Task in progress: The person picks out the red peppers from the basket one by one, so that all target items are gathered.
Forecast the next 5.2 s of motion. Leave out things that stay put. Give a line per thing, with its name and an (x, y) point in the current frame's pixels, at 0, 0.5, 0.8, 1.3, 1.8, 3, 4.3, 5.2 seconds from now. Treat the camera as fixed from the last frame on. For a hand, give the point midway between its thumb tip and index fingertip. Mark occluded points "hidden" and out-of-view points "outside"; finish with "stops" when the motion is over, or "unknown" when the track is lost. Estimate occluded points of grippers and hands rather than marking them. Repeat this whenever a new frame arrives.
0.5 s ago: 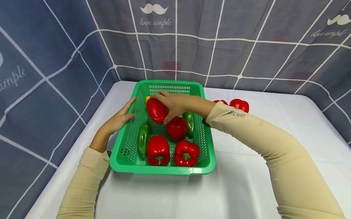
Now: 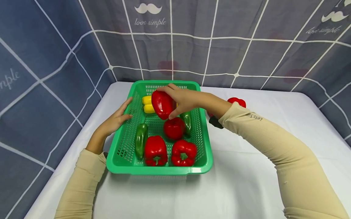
red bell pepper: (162, 105) (181, 97) (192, 94) (208, 94) (228, 94) (262, 101) (260, 109) (259, 110)
right hand: (161, 104) (180, 96) (191, 94) (208, 94) (228, 95) (263, 102) (260, 110) (258, 111)

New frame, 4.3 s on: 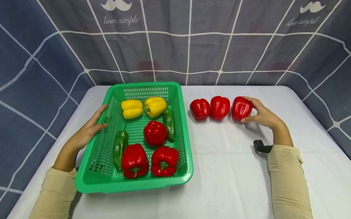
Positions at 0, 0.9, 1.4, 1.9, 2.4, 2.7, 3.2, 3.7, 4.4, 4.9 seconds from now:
right hand: (243, 108) (241, 109) (243, 110) (244, 110) (241, 110) (240, 110) (240, 110) (241, 107) (237, 104) (207, 111)

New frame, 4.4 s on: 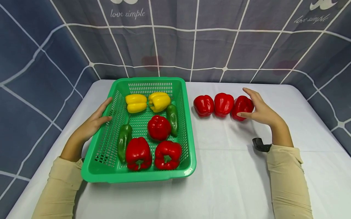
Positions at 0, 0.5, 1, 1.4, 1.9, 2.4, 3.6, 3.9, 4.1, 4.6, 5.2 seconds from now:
red bell pepper: (168, 155) (168, 155) (168, 155) (168, 155) (167, 156) (162, 151) (191, 117) (198, 115) (202, 116) (206, 119) (207, 126)
right hand: (241, 101) (211, 108) (177, 128) (166, 148) (165, 155) (160, 149) (194, 111) (203, 109) (206, 109) (210, 112) (209, 120)

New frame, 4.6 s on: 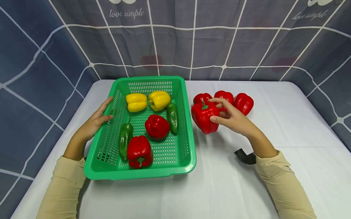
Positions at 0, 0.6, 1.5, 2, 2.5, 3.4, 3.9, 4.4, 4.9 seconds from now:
red bell pepper: (206, 117) (207, 123) (202, 123) (202, 123) (203, 125) (207, 125) (208, 124) stops
right hand: (209, 110) (209, 118) (204, 127) (208, 126) (202, 128) (209, 128) (212, 126) stops

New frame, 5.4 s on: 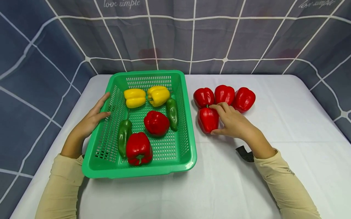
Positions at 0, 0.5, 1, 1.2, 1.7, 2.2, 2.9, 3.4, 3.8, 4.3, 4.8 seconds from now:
red bell pepper: (157, 123) (157, 123) (157, 123) (157, 123) (157, 123) (157, 123) (157, 123) (154, 129) stops
right hand: (211, 121) (208, 118) (204, 115) (201, 113) (193, 107) (178, 99) (151, 108) (150, 120) (154, 128) (151, 130) (151, 131)

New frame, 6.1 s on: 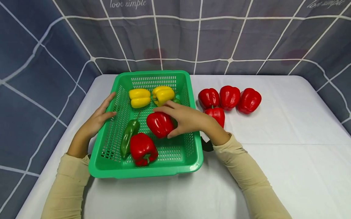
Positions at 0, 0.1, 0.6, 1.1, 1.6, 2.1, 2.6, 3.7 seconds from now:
red bell pepper: (160, 125) (164, 122) (175, 114) (186, 112) (197, 113) (210, 115) (218, 115) (239, 118)
right hand: (159, 125) (162, 123) (175, 114) (187, 112) (199, 113) (212, 115) (221, 115) (241, 120)

